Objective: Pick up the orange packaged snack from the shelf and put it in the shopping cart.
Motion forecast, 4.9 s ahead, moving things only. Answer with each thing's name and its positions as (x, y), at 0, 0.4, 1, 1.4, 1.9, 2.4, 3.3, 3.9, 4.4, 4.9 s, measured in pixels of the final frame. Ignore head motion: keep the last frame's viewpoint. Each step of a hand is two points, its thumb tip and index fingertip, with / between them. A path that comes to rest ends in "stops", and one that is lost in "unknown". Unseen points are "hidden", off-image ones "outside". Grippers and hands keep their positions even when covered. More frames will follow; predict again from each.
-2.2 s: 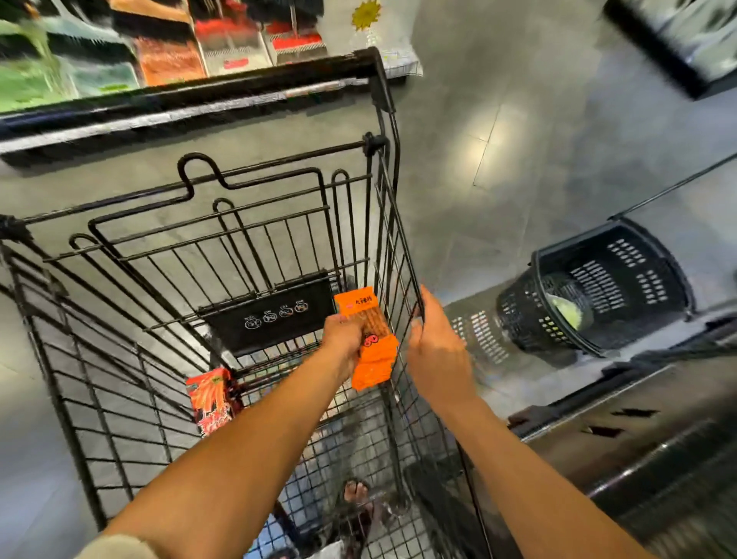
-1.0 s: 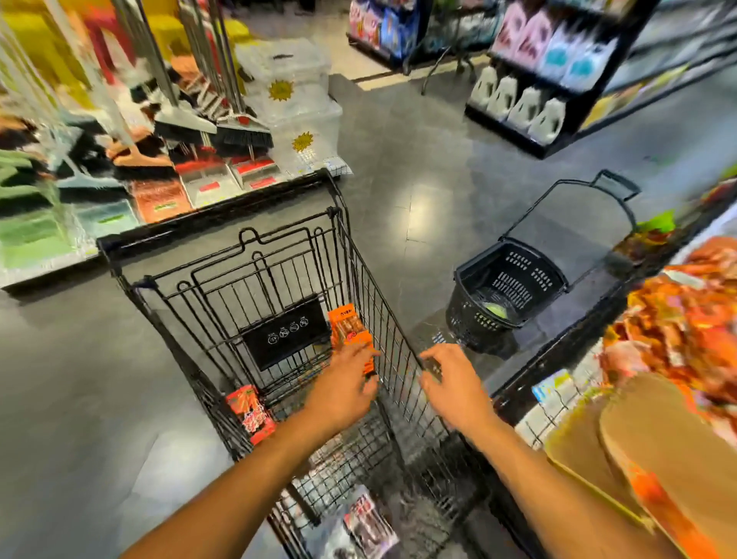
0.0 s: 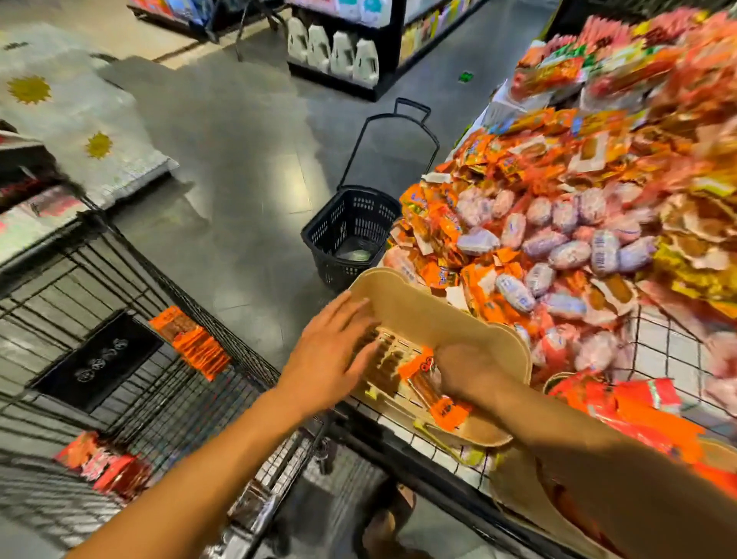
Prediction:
orange snack packets: (426, 378) (396, 318) (351, 318) (352, 342) (516, 458) (615, 490) (635, 507) (614, 509) (579, 487) (258, 471)
orange snack packet: (444, 406) (444, 406) (430, 387) (412, 360) hidden hidden hidden hidden hidden hidden
orange snack packet: hidden hidden hidden hidden (715, 501) (679, 456) outside (713, 459) (736, 397) (323, 425)
left hand: (374, 342)/(376, 320) (379, 294)/(363, 268) (359, 302)/(369, 292) (360, 321)/(376, 307) (527, 421)/(534, 408) (602, 443)/(601, 427) (628, 467)/(612, 443) (608, 467)/(585, 437) (572, 445)/(561, 421) (270, 428)/(278, 405)
right hand: (436, 370)/(449, 370) (406, 315)/(417, 321) (434, 368)/(434, 372) (432, 335)/(442, 353) (599, 444)/(602, 449) (683, 428)/(692, 423) (712, 456)/(691, 441) (728, 408)/(730, 418) outside (332, 415)/(341, 392)

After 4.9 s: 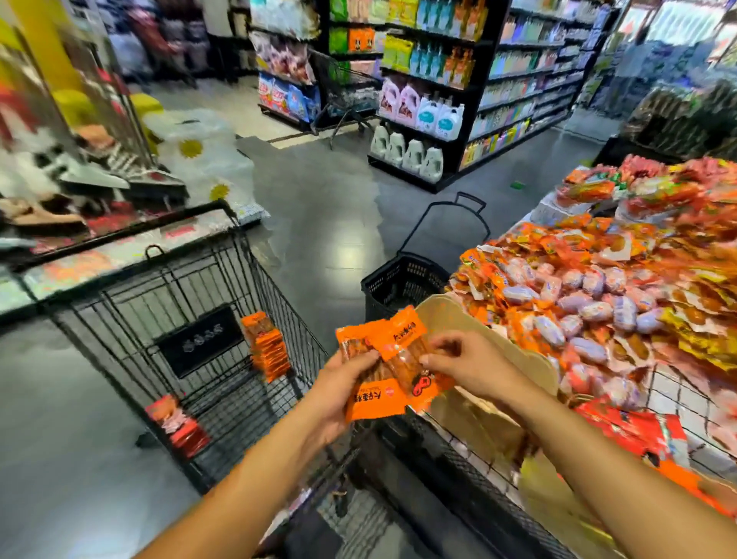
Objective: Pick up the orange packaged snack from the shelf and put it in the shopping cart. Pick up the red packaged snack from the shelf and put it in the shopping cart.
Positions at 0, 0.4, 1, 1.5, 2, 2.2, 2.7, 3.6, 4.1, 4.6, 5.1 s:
orange snack packets: (368, 371) (224, 378) (195, 352) (201, 358) (216, 338) (225, 327) (255, 316) (261, 321) stops
orange snack packet: (409, 357) (284, 331) (249, 316) (252, 320) (244, 309) (244, 309) hidden hidden hidden hidden hidden
left hand: (371, 358)/(372, 352) (228, 363)/(226, 359) (186, 340)/(187, 341) (195, 352)/(195, 349) (213, 332)/(211, 328) (225, 321)/(224, 320) (259, 310)/(256, 312) (241, 335)/(241, 334) (227, 452)/(233, 425) (365, 509)/(378, 476) outside/(605, 549)
right hand: (413, 357)/(420, 346) (290, 340)/(291, 335) (259, 319)/(258, 316) (260, 328)/(258, 331) (253, 289)/(249, 281) (266, 289)/(260, 269) (273, 288)/(268, 269) (272, 323)/(268, 312) (276, 450)/(283, 424) (418, 548)/(426, 514) outside/(732, 535)

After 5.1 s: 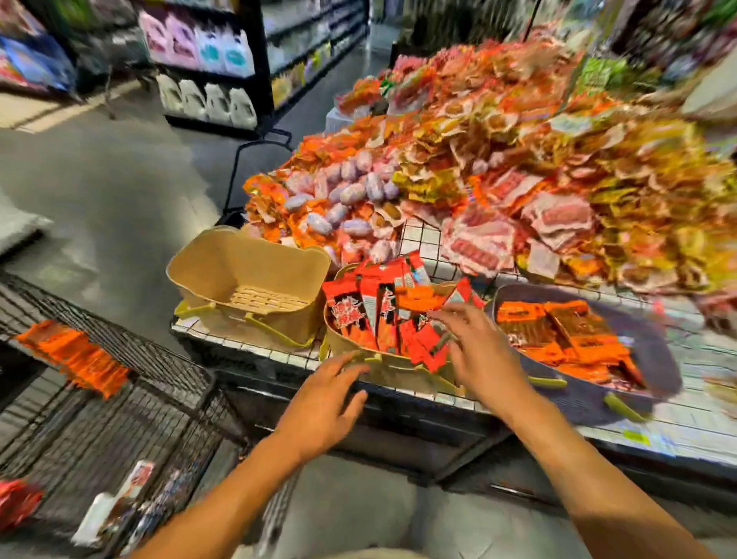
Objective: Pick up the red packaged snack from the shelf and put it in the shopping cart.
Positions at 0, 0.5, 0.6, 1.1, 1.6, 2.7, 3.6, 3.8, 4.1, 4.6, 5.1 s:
red snack packets: (455, 305) (455, 269) (444, 274) (365, 328) (376, 339) (356, 341) (292, 365) (266, 359) (169, 400) outside outside
red snack packet: hidden hidden hidden (451, 302) (439, 257) hidden hidden hidden hidden hidden hidden
red snack packet: hidden (447, 328) (447, 328) (447, 328) (447, 328) (418, 280) hidden hidden hidden hidden hidden
red snack packet: hidden hidden hidden hidden hidden hidden (375, 262) (352, 217) (239, 338) (43, 461) outside
left hand: (365, 392)/(369, 368) (396, 342)/(406, 331) (420, 329)/(416, 310) (364, 329)/(374, 316) (370, 321)/(381, 313) (350, 323)/(362, 320) (298, 349)/(306, 347) (272, 342)/(277, 340) (167, 387)/(172, 384) outside outside
right hand: (452, 346)/(432, 313) (466, 289)/(472, 274) (450, 290)/(457, 279) (445, 333)/(426, 304) (460, 261)/(469, 257) (415, 282)/(415, 283) (384, 248)/(391, 257) (370, 205)/(368, 207) (217, 301)/(208, 308) (20, 464)/(3, 462) outside

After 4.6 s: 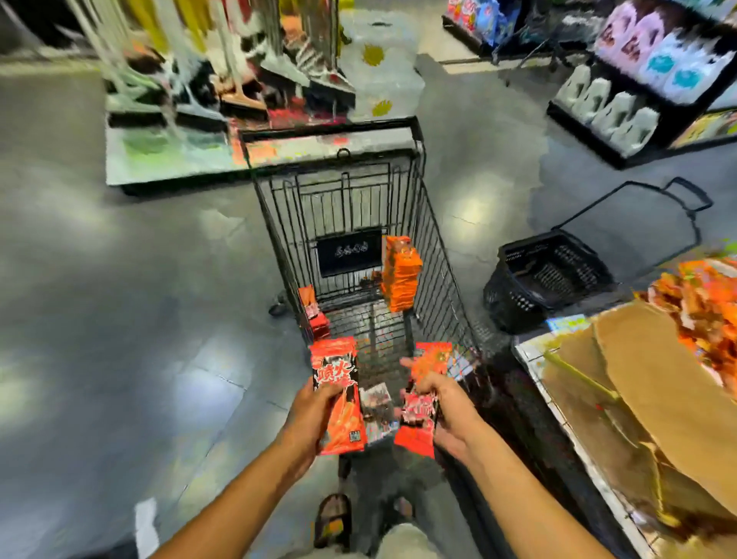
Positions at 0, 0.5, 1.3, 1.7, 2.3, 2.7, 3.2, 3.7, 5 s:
red snack packets: (339, 394) (299, 320) (276, 282) (285, 255) (312, 295) (306, 300) stops
red snack packet: (423, 399) (354, 311) (308, 302) hidden hidden hidden hidden hidden hidden
left hand: (344, 389)/(347, 381) (298, 312)/(299, 305) (275, 276)/(273, 273) (285, 249)/(281, 241) (291, 266)/(277, 244) (289, 269)/(276, 244) (298, 272)/(283, 255) (313, 356)/(310, 329) outside
right hand: (417, 392)/(398, 368) (353, 310)/(347, 305) (314, 303)/(310, 302) (296, 246)/(290, 251) (309, 280)/(316, 290) (308, 289)/(314, 292) (316, 291)/(324, 287) (351, 330)/(353, 314) outside

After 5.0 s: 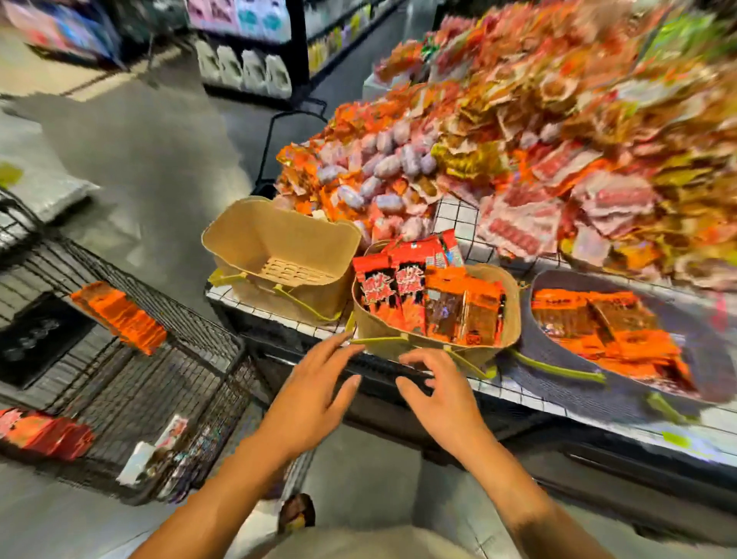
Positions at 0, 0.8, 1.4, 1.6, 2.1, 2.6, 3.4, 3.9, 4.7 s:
red snack packets: (411, 286) (438, 243) (327, 262) (323, 261) (342, 259) (331, 266) (345, 252) (323, 255) (321, 285)
red snack packet: (378, 288) (378, 288) (382, 289) (389, 288) (351, 272) hidden hidden hidden hidden
red snack packet: (449, 248) (449, 248) (449, 248) (449, 248) (449, 248) (441, 252) (352, 248) hidden hidden
red snack packet: hidden hidden (407, 245) (407, 245) (407, 245) (407, 245) (409, 252) (410, 256) (361, 254)
left hand: (358, 376)/(363, 344) (361, 276)/(370, 260) (335, 254)/(346, 245) (330, 253)/(340, 241) (342, 237)/(360, 243) (338, 244)/(349, 242) (334, 209)/(366, 218) (330, 240)/(336, 234) (325, 269)/(331, 259)
right hand: (397, 379)/(398, 363) (451, 247)/(458, 247) (390, 286)/(401, 286) (395, 286)/(405, 285) (358, 258)/(362, 255) (448, 248)/(453, 246) (344, 204)/(342, 209) (419, 254)/(429, 243) (376, 209)/(378, 202)

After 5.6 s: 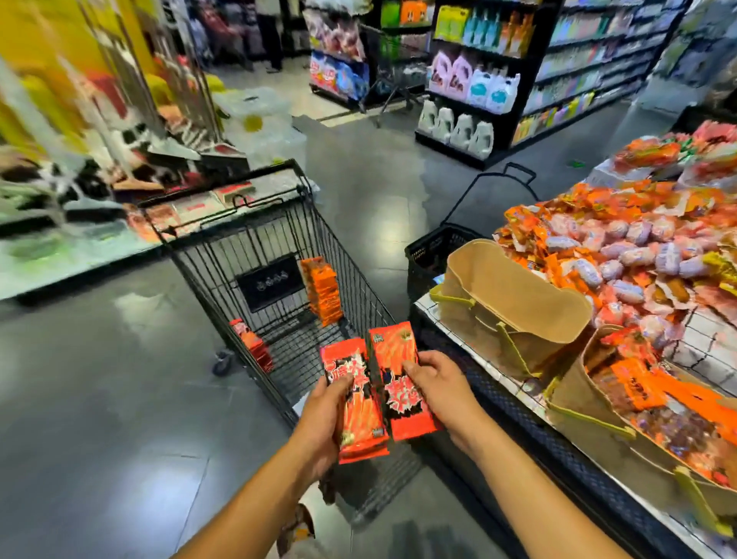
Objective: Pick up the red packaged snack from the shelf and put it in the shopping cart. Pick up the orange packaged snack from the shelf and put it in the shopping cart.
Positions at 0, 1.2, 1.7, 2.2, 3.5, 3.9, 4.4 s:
red snack packets: (355, 399) (178, 301) (179, 290) (218, 275) (241, 324) stops
red snack packet: (403, 380) (241, 325) (222, 307) hidden hidden hidden hidden
left hand: (354, 382)/(358, 377) (176, 296)/(178, 292) (176, 282)/(181, 280) (195, 271)/(187, 264) (231, 304)/(222, 288) (333, 344)/(334, 326) (530, 350)/(537, 321)
right hand: (405, 367)/(405, 369) (246, 322)/(251, 318) (224, 293)/(221, 297) (221, 271)/(226, 267) (281, 319)/(284, 317) (370, 342)/(371, 333) (545, 351)/(543, 336)

